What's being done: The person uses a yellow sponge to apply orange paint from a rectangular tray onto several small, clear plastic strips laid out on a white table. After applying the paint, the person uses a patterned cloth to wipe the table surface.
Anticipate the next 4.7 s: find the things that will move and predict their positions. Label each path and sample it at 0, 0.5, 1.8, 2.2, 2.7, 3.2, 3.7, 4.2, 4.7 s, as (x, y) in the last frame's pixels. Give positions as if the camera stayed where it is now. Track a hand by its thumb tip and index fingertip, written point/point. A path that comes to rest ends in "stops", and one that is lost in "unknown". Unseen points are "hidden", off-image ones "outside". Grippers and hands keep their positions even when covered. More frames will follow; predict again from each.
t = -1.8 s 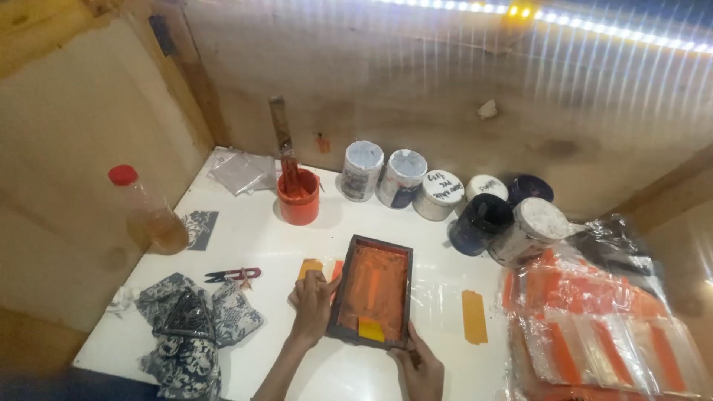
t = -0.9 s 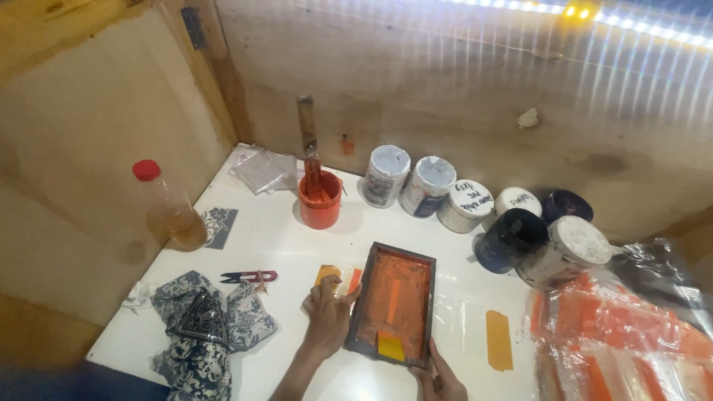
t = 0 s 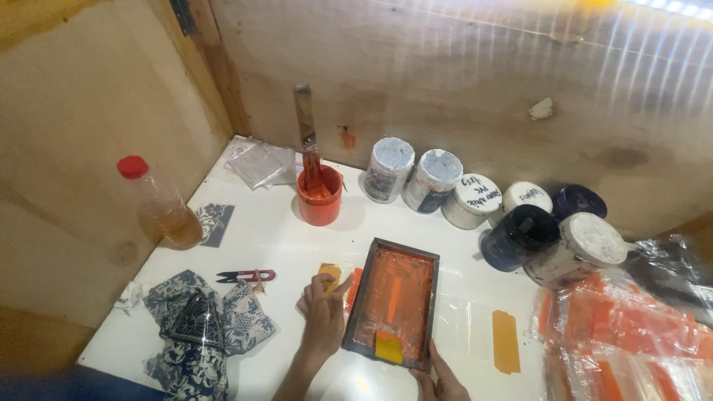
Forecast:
yellow sponge squeegee: (388, 348) (388, 348) (388, 348) (388, 348) (384, 345) (392, 297) (388, 311) (395, 291) (393, 300)
left hand: (340, 293)/(353, 276) (341, 302)/(344, 281) (339, 300)/(342, 281) (340, 295)/(341, 278) (348, 345)/(371, 272) (356, 321)/(369, 275) (352, 312)/(366, 276) (349, 348)/(369, 271) (349, 345)/(367, 278)
right hand: (416, 370)/(430, 345) (420, 367)/(418, 350) (418, 372)/(413, 363) (406, 381)/(432, 341) (371, 367)/(379, 343) (403, 304)/(395, 296) (398, 332)/(390, 313) (409, 297)/(403, 285) (401, 314)/(400, 299)

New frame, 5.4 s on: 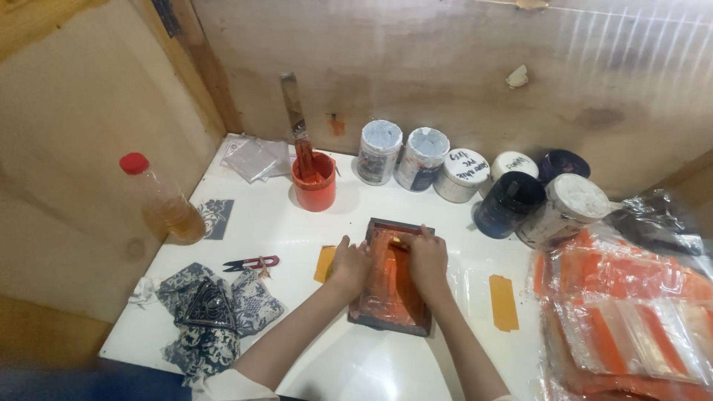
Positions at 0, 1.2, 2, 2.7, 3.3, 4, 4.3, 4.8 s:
yellow sponge squeegee: (398, 242) (399, 293) (395, 286) (381, 282) (397, 314) (394, 289) (399, 255) (388, 297)
left hand: (350, 281)/(370, 254) (360, 290)/(366, 262) (356, 295)/(364, 265) (357, 280)/(363, 262) (349, 296)/(363, 270) (355, 292)/(361, 264) (357, 319)/(371, 251) (357, 315)/(367, 261)
right hand: (406, 243)/(397, 241) (421, 311)/(408, 303) (406, 295)/(398, 282) (390, 286)/(379, 280) (402, 316)/(398, 314) (402, 303)/(396, 296) (412, 256)/(405, 248) (387, 306)/(390, 305)

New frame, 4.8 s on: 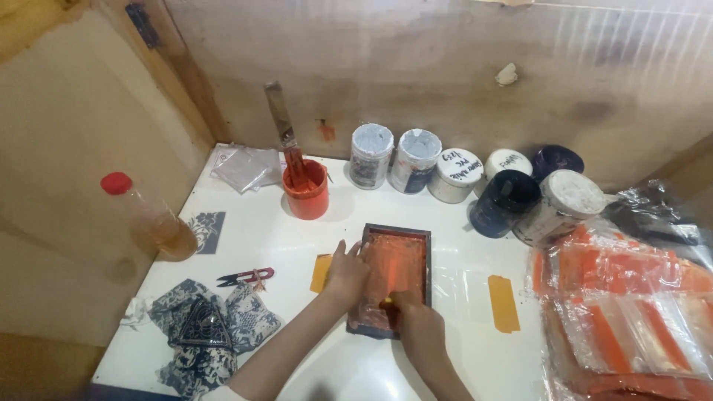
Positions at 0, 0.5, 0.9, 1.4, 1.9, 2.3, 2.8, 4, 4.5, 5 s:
yellow sponge squeegee: (388, 303) (400, 248) (401, 274) (390, 290) (384, 303) (393, 241) (382, 236) (397, 242) (398, 292) (389, 260)
left hand: (356, 323)/(364, 266) (360, 304)/(368, 266) (355, 329)/(370, 261) (354, 330)/(363, 269) (354, 328)/(363, 274) (348, 305)/(362, 271) (348, 305)/(362, 276) (348, 310)/(362, 273) (357, 323)/(362, 279) (347, 302)/(366, 265)
right hand: (387, 312)/(390, 311) (410, 263)/(399, 244) (403, 281)/(406, 279) (392, 300)/(395, 298) (379, 317)/(383, 308) (400, 244)/(392, 238) (389, 243)/(384, 236) (405, 251)/(398, 242) (390, 315)/(399, 289) (404, 275)/(392, 262)

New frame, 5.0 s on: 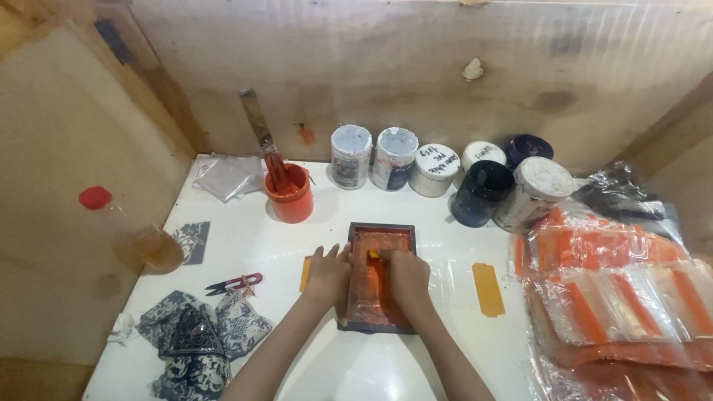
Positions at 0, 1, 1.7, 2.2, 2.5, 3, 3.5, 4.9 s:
yellow sponge squeegee: (375, 256) (361, 243) (358, 303) (389, 308) (380, 257) (381, 298) (391, 246) (381, 262)
left hand: (336, 300)/(354, 262) (339, 306)/(346, 267) (344, 327)/(350, 261) (346, 326)/(350, 265) (333, 303)/(350, 264) (330, 305)/(350, 263) (336, 301)/(352, 262) (336, 302)/(352, 261)
right hand: (391, 269)/(379, 258) (368, 249)/(359, 242) (367, 310)/(365, 310) (393, 307)/(409, 319) (392, 264)/(384, 256) (391, 310)/(384, 297) (398, 254)/(396, 247) (385, 269)/(382, 259)

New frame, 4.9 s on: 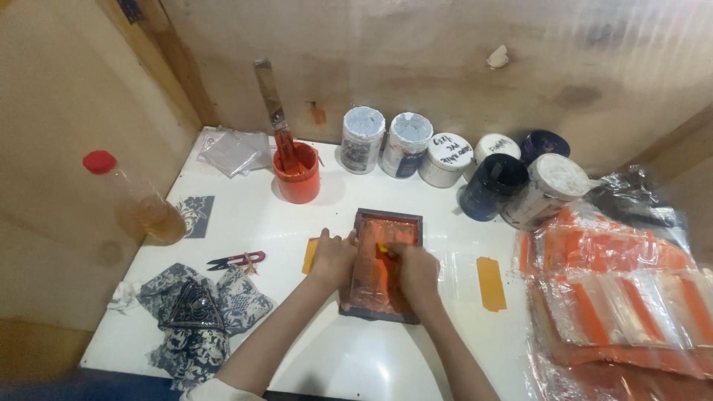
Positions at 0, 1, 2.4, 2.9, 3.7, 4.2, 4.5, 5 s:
yellow sponge squeegee: (384, 250) (373, 267) (393, 228) (389, 259) (383, 252) (383, 269) (387, 228) (377, 260)
left hand: (338, 286)/(355, 247) (347, 309)/(353, 249) (340, 288)/(354, 257) (339, 298)/(353, 252) (337, 297)/(342, 271) (342, 288)/(344, 280) (346, 295)/(344, 274) (343, 286)/(348, 282)
right hand: (388, 257)/(386, 247) (382, 283)/(375, 266) (393, 235)/(393, 230) (398, 285)/(392, 257) (396, 256)/(388, 250) (399, 273)/(390, 264) (392, 231)/(386, 226) (383, 271)/(380, 262)

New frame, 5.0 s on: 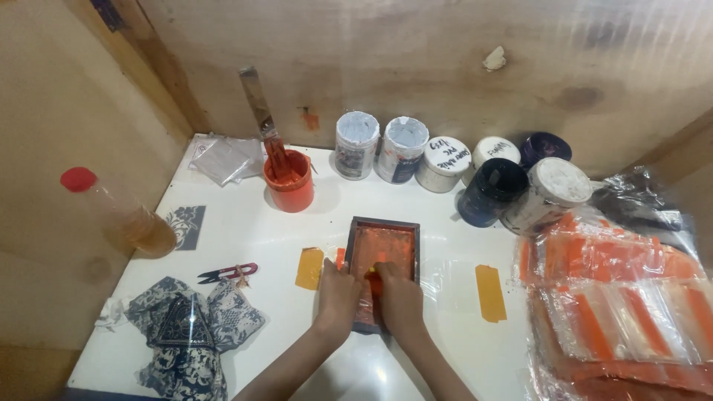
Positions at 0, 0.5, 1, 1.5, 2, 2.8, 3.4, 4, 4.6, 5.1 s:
yellow sponge squeegee: (373, 272) (374, 297) (380, 300) (384, 252) (386, 303) (379, 252) (362, 295) (370, 310) (388, 312) (389, 268)
left hand: (338, 300)/(343, 294) (334, 294)/(341, 304) (336, 301)/(341, 299) (334, 306)/(342, 302) (340, 330)/(342, 303) (339, 311)/(341, 302) (344, 324)/(344, 303) (344, 337)/(338, 304) (344, 339)/(343, 303) (344, 330)/(347, 304)
right hand: (379, 283)/(376, 274) (394, 305)/(381, 302) (387, 321)/(377, 307) (395, 287)/(386, 251) (388, 317)/(389, 305) (387, 257)/(381, 250) (368, 299)/(361, 291) (368, 319)/(364, 314) (400, 317)/(407, 321) (407, 267)/(400, 265)

